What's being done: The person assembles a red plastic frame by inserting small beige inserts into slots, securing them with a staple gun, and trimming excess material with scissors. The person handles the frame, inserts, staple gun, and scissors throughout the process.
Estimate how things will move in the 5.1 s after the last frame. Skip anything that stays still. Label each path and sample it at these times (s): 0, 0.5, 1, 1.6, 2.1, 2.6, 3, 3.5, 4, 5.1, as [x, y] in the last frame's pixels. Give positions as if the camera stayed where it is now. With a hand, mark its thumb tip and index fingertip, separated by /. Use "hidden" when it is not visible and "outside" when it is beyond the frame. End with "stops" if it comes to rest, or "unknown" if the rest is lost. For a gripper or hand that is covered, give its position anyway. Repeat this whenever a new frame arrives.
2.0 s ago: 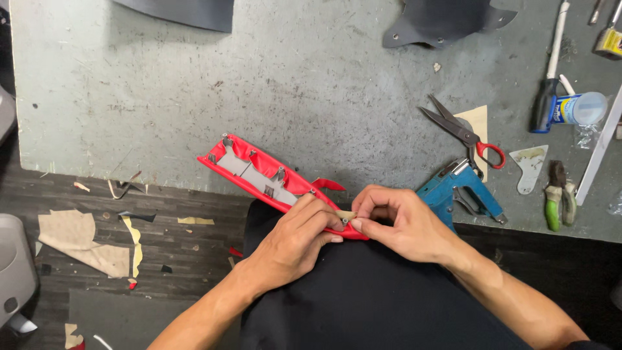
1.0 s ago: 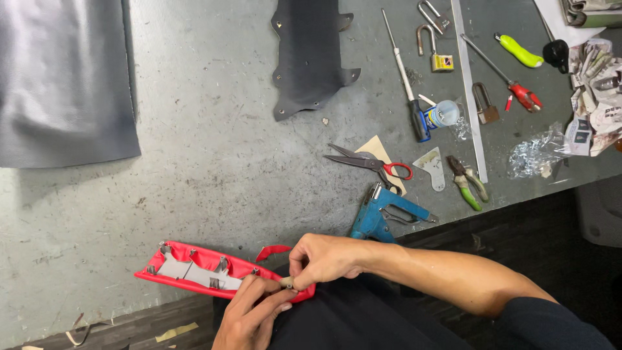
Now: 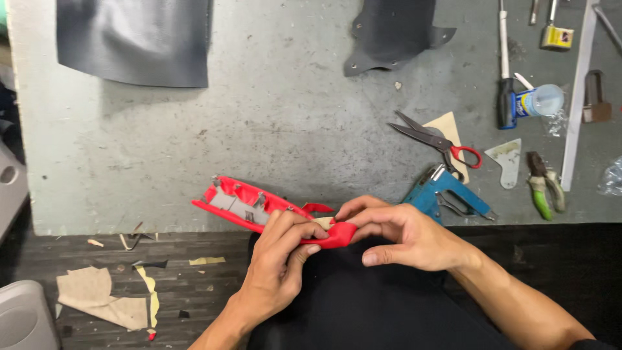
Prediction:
red leather-covered plastic trim frame: [267, 214] [283, 217] [266, 222] [264, 225] [281, 211] [281, 212] [291, 221] [283, 215] [285, 234] [230, 274]
left hand: [315, 244]/[320, 233] [322, 254]/[325, 245] [330, 259]/[328, 247] [336, 269]/[331, 246] [329, 264]/[314, 248] [335, 260]/[319, 245] [331, 267]/[319, 245] [304, 256]/[298, 240] [300, 271]/[293, 252] [217, 301]/[207, 288]
right hand: [367, 257]/[347, 238] [352, 241]/[354, 244] [349, 247]/[362, 247] [343, 238]/[356, 245] [344, 267]/[337, 251] [341, 243]/[356, 239] [337, 249]/[350, 246] [326, 246]/[321, 240] [327, 262]/[319, 246] [254, 271]/[249, 261]

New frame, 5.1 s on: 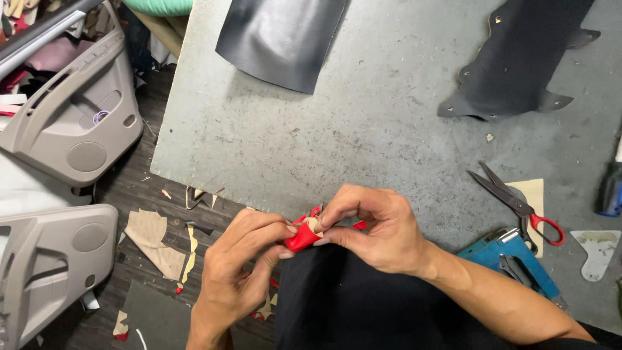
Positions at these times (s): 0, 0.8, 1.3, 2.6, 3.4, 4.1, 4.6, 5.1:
red leather-covered plastic trim frame: [306, 228] [321, 229] [321, 229] [327, 234] [335, 220] [336, 225] [336, 226] [329, 226]
left hand: [289, 248]/[289, 230] [327, 275]/[324, 252] [333, 279]/[333, 254] [318, 280]/[313, 262] [337, 268]/[336, 247] [330, 279]/[347, 265] [332, 278]/[346, 262] [333, 280]/[346, 268]
right hand: [324, 236]/[325, 223] [336, 255]/[341, 261] [335, 256]/[356, 259] [347, 272]/[341, 256] [350, 243]/[356, 252] [356, 262]/[358, 263] [358, 261]/[354, 260] [344, 261]/[359, 260]

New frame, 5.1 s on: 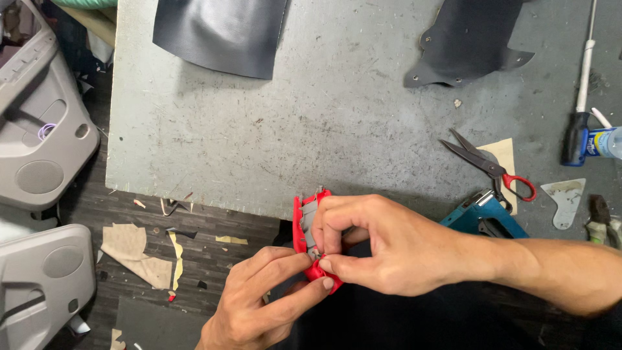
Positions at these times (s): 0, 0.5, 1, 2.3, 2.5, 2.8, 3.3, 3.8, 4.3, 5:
red leather-covered plastic trim frame: [308, 233] [302, 236] [298, 238] [302, 234] [302, 237] [300, 238] [306, 251] [298, 250] [297, 249] [302, 223]
left hand: [320, 288]/[330, 278] [302, 289]/[309, 271] [305, 287]/[298, 268] [303, 288]/[310, 273] [298, 292]/[313, 278] [297, 293]/[314, 278] [285, 295]/[304, 271] [280, 293]/[297, 270] [283, 290]/[300, 268] [282, 267]/[284, 249]
right hand: [327, 271]/[343, 268] [332, 278]/[328, 266] [323, 278]/[312, 262] [318, 268]/[327, 266] [317, 265]/[329, 264] [320, 271]/[332, 267] [321, 273]/[320, 268] [316, 271]/[317, 262] [308, 272]/[310, 260] [306, 274]/[308, 251]

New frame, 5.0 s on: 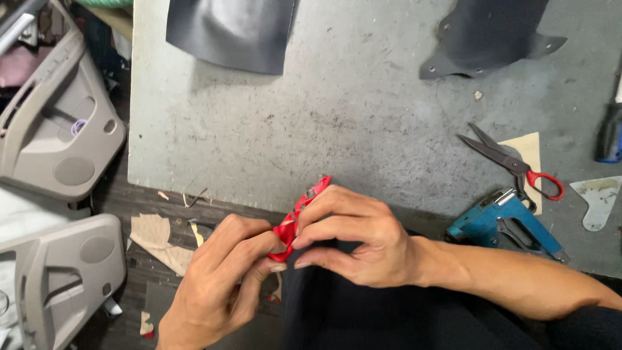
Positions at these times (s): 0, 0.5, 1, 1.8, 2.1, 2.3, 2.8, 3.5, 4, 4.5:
red leather-covered plastic trim frame: [296, 214] [292, 214] [285, 248] [353, 119] [349, 122] [348, 123] [356, 121] [358, 128] stops
left hand: [277, 257]/[278, 239] [284, 249]/[275, 235] [293, 267]/[283, 243] [334, 204]/[349, 197] [338, 201]/[338, 195] [338, 204]/[337, 197] [339, 209]/[338, 199] [354, 206]/[348, 185] [368, 208]/[347, 187] [359, 202]/[348, 183]
right hand: [301, 265]/[301, 242] [292, 260]/[293, 235] [299, 259]/[290, 245] [366, 203]/[357, 197] [358, 205]/[350, 194] [354, 204]/[352, 193] [360, 203]/[361, 197] [365, 209]/[364, 195] [370, 206]/[367, 202] [366, 210]/[365, 205]

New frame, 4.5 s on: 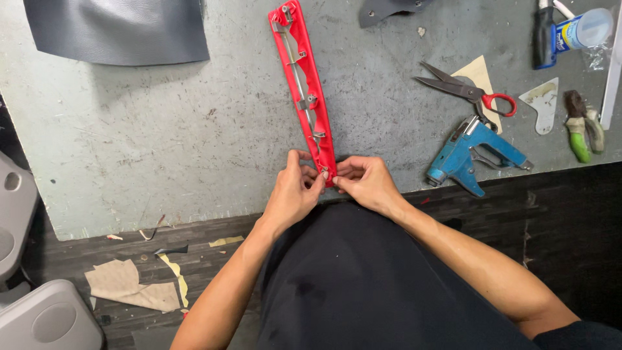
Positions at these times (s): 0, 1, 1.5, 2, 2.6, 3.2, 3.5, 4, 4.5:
red leather-covered plastic trim frame: [304, 95] [303, 95] [306, 97] [302, 100] [308, 93] [314, 93] [321, 96] [339, 102] [342, 110]
blue staple gun: [471, 150] [471, 150] [471, 150] [471, 150] [471, 150] [475, 158] [477, 158] [440, 218] [369, 227]
left hand: [327, 173]/[310, 158] [327, 174]/[308, 158] [331, 192]/[308, 162] [325, 184]/[317, 164] [325, 180]/[316, 167] [329, 180]/[320, 170] [330, 182]/[321, 176] [331, 184]/[329, 180] [330, 191]/[325, 184]
right hand: [334, 180]/[332, 175] [334, 180]/[331, 174] [333, 180]/[332, 176] [333, 184]/[332, 178] [336, 181]/[340, 179] [439, 183]/[479, 156] [438, 205]/[485, 156] [429, 246]/[448, 200] [354, 233]/[362, 216]

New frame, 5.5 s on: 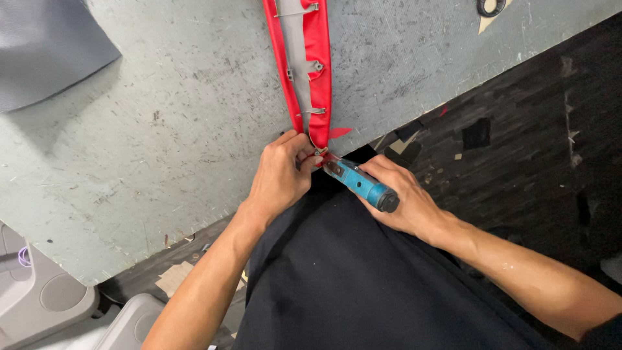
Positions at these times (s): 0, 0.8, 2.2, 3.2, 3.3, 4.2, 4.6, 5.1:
red leather-covered plastic trim frame: [304, 60] [307, 61] [311, 38] [268, 130] [269, 129] [278, 149] [285, 163] [287, 171]
blue staple gun: [361, 182] [348, 180] [415, 173] [414, 168] [410, 171] [401, 167] [402, 169] [408, 167]
left hand: [316, 159]/[311, 154] [311, 158]/[307, 155] [295, 131]/[326, 112] [349, 117]/[352, 90] [352, 121]/[355, 94] [351, 122]/[341, 110] [352, 126]/[334, 114] [349, 118]/[340, 113]
right hand: [355, 192]/[356, 176] [358, 191]/[351, 176] [398, 186]/[405, 181] [389, 184]/[401, 162] [384, 184]/[398, 160] [373, 183]/[390, 155] [374, 186]/[388, 160] [378, 183]/[394, 158]

